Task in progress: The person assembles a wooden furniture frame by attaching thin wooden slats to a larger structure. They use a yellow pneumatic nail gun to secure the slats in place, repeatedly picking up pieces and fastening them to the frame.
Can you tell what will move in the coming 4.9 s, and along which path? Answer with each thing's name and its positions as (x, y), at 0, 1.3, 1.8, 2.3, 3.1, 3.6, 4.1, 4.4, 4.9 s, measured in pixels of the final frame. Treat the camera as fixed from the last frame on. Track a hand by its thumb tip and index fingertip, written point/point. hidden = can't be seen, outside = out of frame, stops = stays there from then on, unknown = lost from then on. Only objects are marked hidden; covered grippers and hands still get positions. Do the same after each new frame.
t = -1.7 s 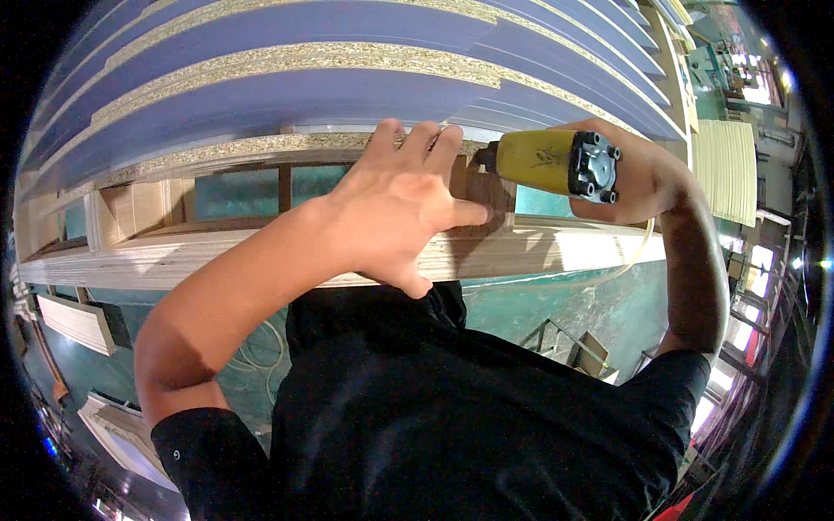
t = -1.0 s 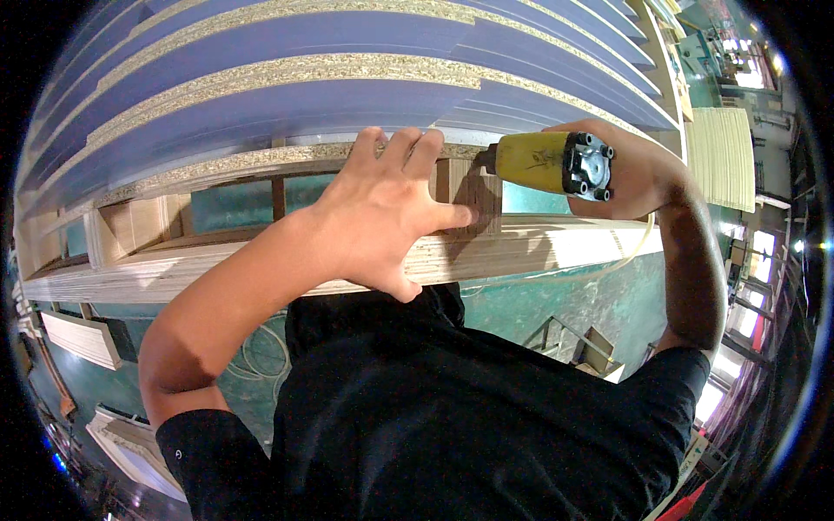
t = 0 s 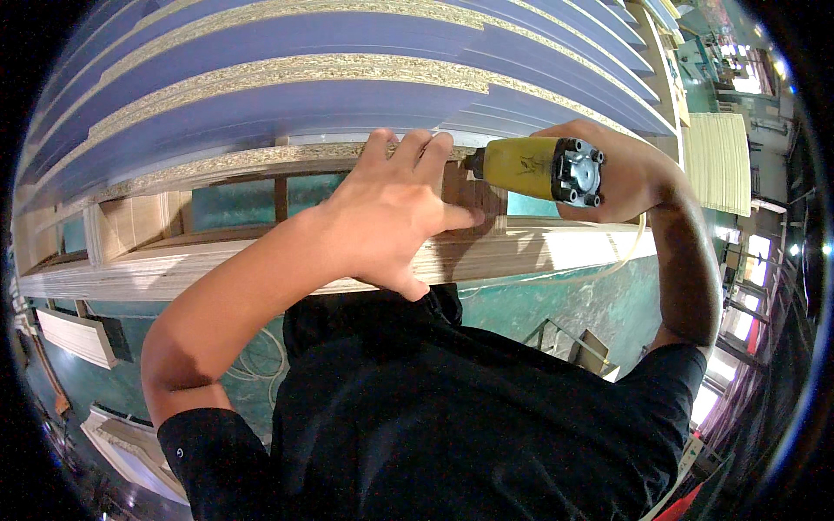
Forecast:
yellow pneumatic nail gun: (534, 168) (270, 297) (217, 309) (141, 308) (158, 340) (138, 359) hidden hidden hidden
left hand: (413, 283)/(474, 214) (62, 308)/(59, 301) unknown
right hand: (562, 213)/(530, 151) (235, 285)/(242, 268) (201, 288)/(209, 279) (135, 319)/(143, 315) (149, 343)/(157, 343) (133, 356)/(134, 353) unknown

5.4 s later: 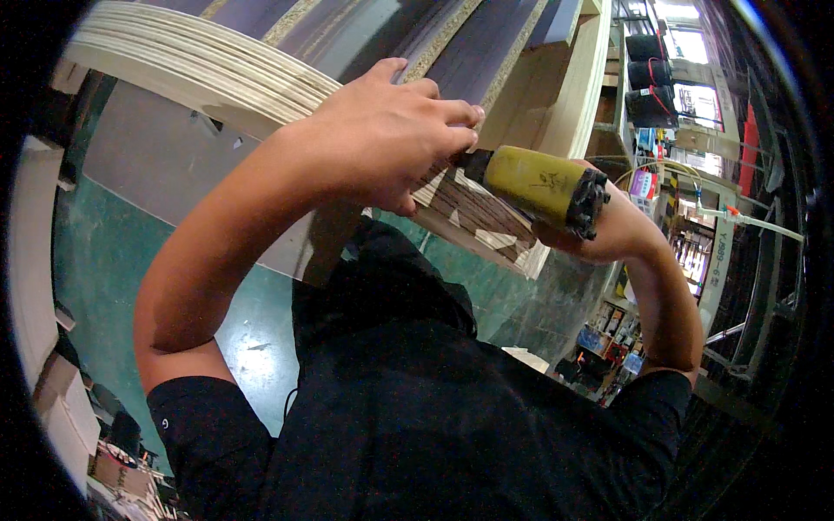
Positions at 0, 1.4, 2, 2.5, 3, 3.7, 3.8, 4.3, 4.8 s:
yellow pneumatic nail gun: (540, 186) (547, 232) (566, 247) (540, 198) (477, 139) (479, 127) (481, 128) (482, 131) (520, 298)
left hand: (394, 188)/(466, 133) (392, 193)/(464, 133) (354, 183)/(431, 82) (329, 157)/(410, 85) (340, 165)/(418, 89) (349, 164)/(412, 90) (349, 164)/(410, 89) (349, 163)/(411, 88) (346, 166)/(401, 99)
right hand: (539, 242)/(522, 190) (550, 282)/(535, 224) (572, 302)/(544, 250) (533, 275)/(523, 184) (492, 201)/(457, 134) (476, 190)/(464, 134) (482, 192)/(468, 136) (489, 198)/(467, 141) (500, 351)/(498, 283)

